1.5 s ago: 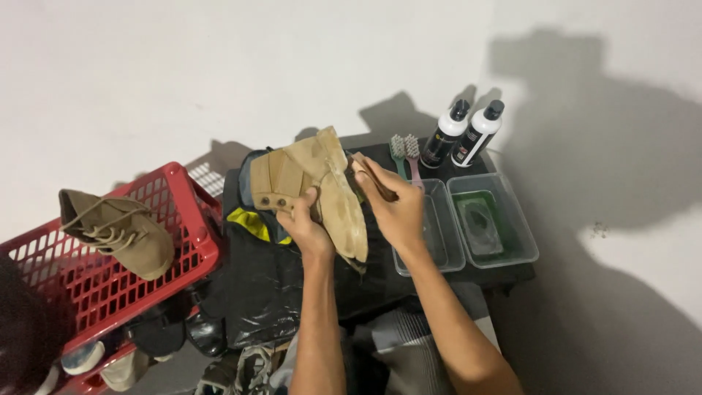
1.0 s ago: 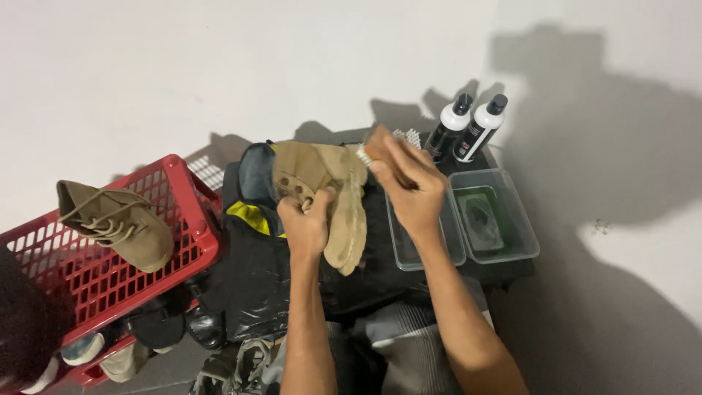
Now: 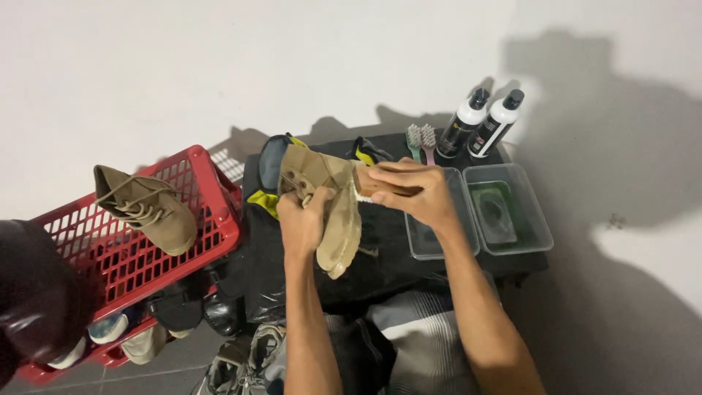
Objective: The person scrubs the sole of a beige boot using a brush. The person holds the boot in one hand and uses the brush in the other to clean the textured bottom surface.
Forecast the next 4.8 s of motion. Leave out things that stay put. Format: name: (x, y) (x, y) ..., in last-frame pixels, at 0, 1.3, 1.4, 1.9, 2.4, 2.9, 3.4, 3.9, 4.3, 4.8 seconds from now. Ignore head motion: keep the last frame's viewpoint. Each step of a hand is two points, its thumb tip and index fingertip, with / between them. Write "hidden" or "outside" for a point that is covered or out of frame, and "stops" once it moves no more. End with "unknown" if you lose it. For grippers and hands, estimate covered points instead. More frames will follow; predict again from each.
beige boot: (331, 201) (296, 201) (300, 203) (336, 216) (312, 189) (332, 184) (301, 174) (355, 199) (356, 210) (322, 191)
wooden scrub brush: (381, 182) (341, 252) (357, 219) (396, 189) (364, 209) (382, 195) (391, 181) (402, 164) (404, 175) (377, 202)
left hand: (327, 185)/(320, 211) (286, 187)/(281, 204) (292, 185)/(282, 199) (333, 187)/(346, 194) (309, 182)/(325, 179) (302, 191)/(325, 183) (307, 169)/(337, 210) (357, 188)/(342, 222) (358, 198)/(341, 229) (306, 174)/(310, 181)
right hand: (365, 189)/(368, 166) (329, 267)/(329, 250) (344, 233)/(344, 213) (394, 175)/(396, 164) (356, 221)/(368, 188) (374, 205)/(390, 178) (380, 186)/(402, 161) (391, 168)/(404, 145) (393, 176)/(401, 153) (362, 210)/(369, 183)

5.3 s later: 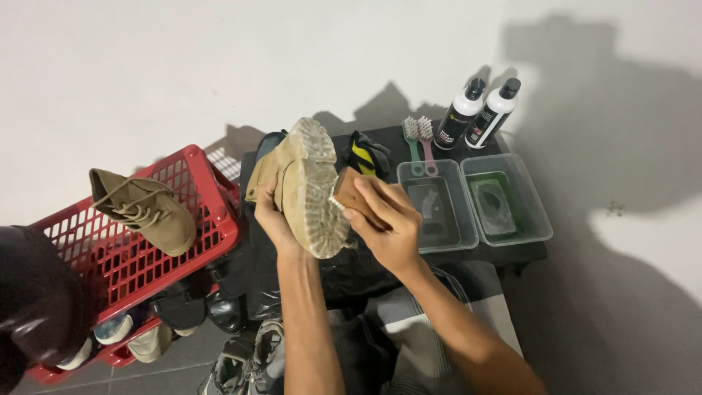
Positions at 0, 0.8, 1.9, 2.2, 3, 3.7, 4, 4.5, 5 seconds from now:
beige boot: (304, 184) (314, 190) (331, 201) (344, 207) (320, 204) (335, 188) (341, 184) (340, 179) (350, 176)
wooden scrub brush: (356, 197) (349, 227) (382, 180) (391, 183) (370, 186) (387, 175) (397, 170) (392, 177) (398, 177)
left hand: (279, 174)/(290, 165) (292, 179)/(302, 174) (315, 175)/(331, 175) (327, 179)/(340, 178) (296, 183)/(312, 178) (308, 175)/(315, 171) (320, 168)/(326, 167) (329, 151)/(314, 165) (343, 161)/(338, 197)
right hand: (351, 207)/(357, 181) (334, 247)/(341, 218) (376, 187)/(390, 162) (394, 189)/(402, 163) (360, 192)/(367, 174) (379, 178)/(392, 157) (385, 174)/(398, 155) (382, 175)/(390, 154) (396, 173)/(402, 154)

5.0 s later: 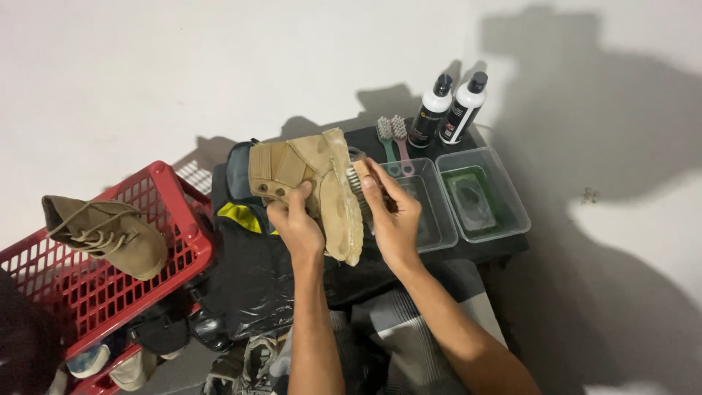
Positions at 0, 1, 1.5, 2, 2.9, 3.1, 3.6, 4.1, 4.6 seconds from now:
beige boot: (318, 187) (294, 216) (293, 223) (279, 229) (256, 223) (255, 218) (249, 197) (251, 199) (271, 198)
wooden scrub brush: (367, 183) (342, 205) (340, 194) (322, 215) (314, 234) (302, 278) (321, 217) (341, 190) (329, 191)
left hand: (309, 171)/(307, 209) (274, 203)/(276, 234) (276, 210)/(274, 241) (259, 219)/(265, 248) (234, 217)/(245, 243) (235, 211)/(250, 233) (218, 192)/(234, 214) (239, 209)/(266, 196) (268, 191)/(297, 188)
right hand: (364, 180)/(370, 159) (334, 216)/(329, 200) (332, 201)/(332, 182) (315, 223)/(308, 200) (305, 251)/(297, 232) (298, 294)/(280, 284) (315, 227)/(322, 200) (335, 197)/(354, 166) (328, 200)/(333, 171)

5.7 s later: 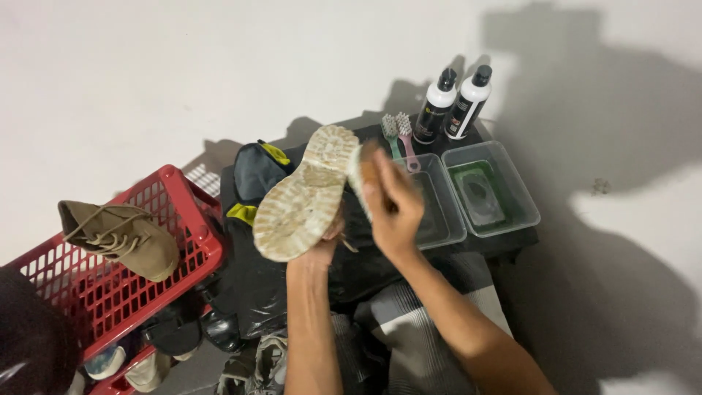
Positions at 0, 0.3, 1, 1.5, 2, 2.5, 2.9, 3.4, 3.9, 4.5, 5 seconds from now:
beige boot: (306, 193) (299, 193) (259, 203) (229, 213) (225, 215) (244, 194) (295, 194) (295, 202) (272, 195) (268, 203) (276, 201)
wooden scrub brush: (370, 176) (345, 195) (321, 223) (309, 217) (304, 222) (326, 187) (338, 170) (338, 183) (332, 205) (332, 215) (310, 253)
left hand: (303, 181)/(331, 176) (269, 191)/(282, 183) (229, 196)/(243, 201) (214, 212)/(233, 217) (203, 211)/(225, 219) (245, 195)/(266, 228) (290, 183)/(293, 223) (288, 201)/(285, 239) (257, 190)/(265, 212) (243, 197)/(253, 186) (248, 196)/(256, 191)
right hand: (364, 182)/(377, 155) (339, 207)/(348, 178) (309, 237)/(314, 211) (297, 230)/(299, 212) (293, 234)/(291, 220) (315, 196)/(319, 172) (334, 177)/(337, 154) (325, 194)/(330, 168) (320, 216)/(326, 187) (325, 230)/(332, 196) (298, 274)/(301, 238)

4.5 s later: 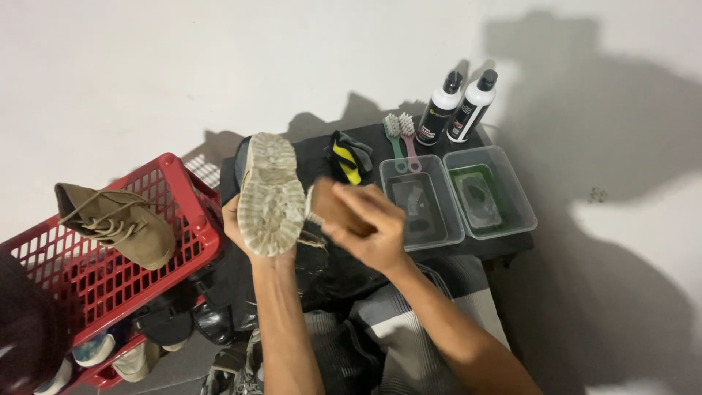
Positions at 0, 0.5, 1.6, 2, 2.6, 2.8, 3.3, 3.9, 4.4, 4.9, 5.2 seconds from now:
beige boot: (270, 194) (279, 193) (311, 196) (322, 200) (326, 202) (317, 203) (325, 204) (328, 195) (343, 178) (336, 188) (333, 187)
wooden scrub brush: (337, 208) (314, 245) (363, 175) (367, 168) (388, 150) (365, 166) (379, 151) (367, 152) (380, 132) (379, 145) (375, 156)
left hand: (245, 187)/(256, 176) (250, 186)/(259, 182) (287, 179)/(299, 178) (301, 179)/(309, 180) (301, 178)/(311, 185) (297, 174)/(306, 177) (311, 184)/(316, 186) (309, 176)/(315, 180) (320, 169)/(328, 163) (315, 172)/(325, 166) (304, 173)/(314, 164)
right hand: (328, 224)/(338, 190) (301, 266)/(306, 230) (348, 181)/(366, 151) (357, 178)/(373, 148) (373, 155)/(398, 125) (352, 183)/(372, 148) (367, 158)/(384, 129) (355, 155)/(368, 122) (371, 136)/(383, 105) (370, 157)/(381, 124) (363, 176)/(372, 143)

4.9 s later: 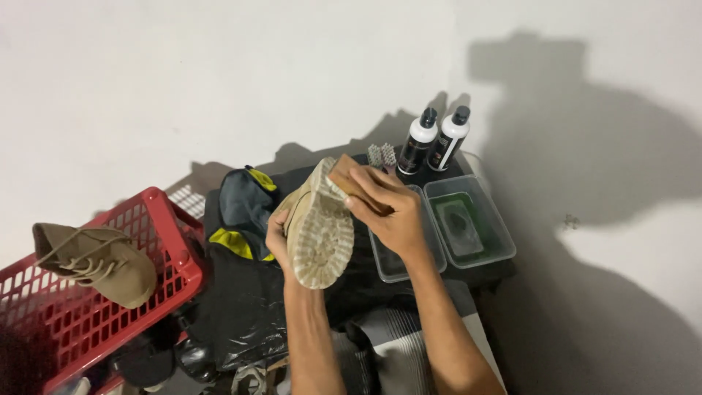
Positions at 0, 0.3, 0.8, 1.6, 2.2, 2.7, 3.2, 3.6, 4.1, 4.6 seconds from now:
beige boot: (317, 222) (314, 220) (298, 212) (303, 216) (300, 213) (289, 214) (288, 216) (295, 219) (280, 222) (277, 222)
wooden scrub brush: (353, 184) (351, 194) (337, 202) (343, 213) (339, 228) (308, 241) (321, 228) (335, 213) (325, 219) (325, 215)
left hand: (295, 207)/(306, 200) (285, 208)/(295, 198) (276, 209)/(281, 212) (281, 202)/(290, 200) (268, 208)/(278, 197) (271, 211)/(272, 217) (264, 213)/(275, 200) (267, 211)/(273, 201) (247, 215)/(247, 215) (248, 215)/(254, 217)
right hand: (346, 195)/(355, 165) (340, 213)/(347, 182) (334, 196)/(335, 179) (336, 217)/(338, 191) (334, 249)/(333, 224) (303, 262)/(304, 236) (313, 242)/(314, 219) (327, 224)/(333, 200) (321, 233)/(320, 210) (317, 227)/(321, 203)

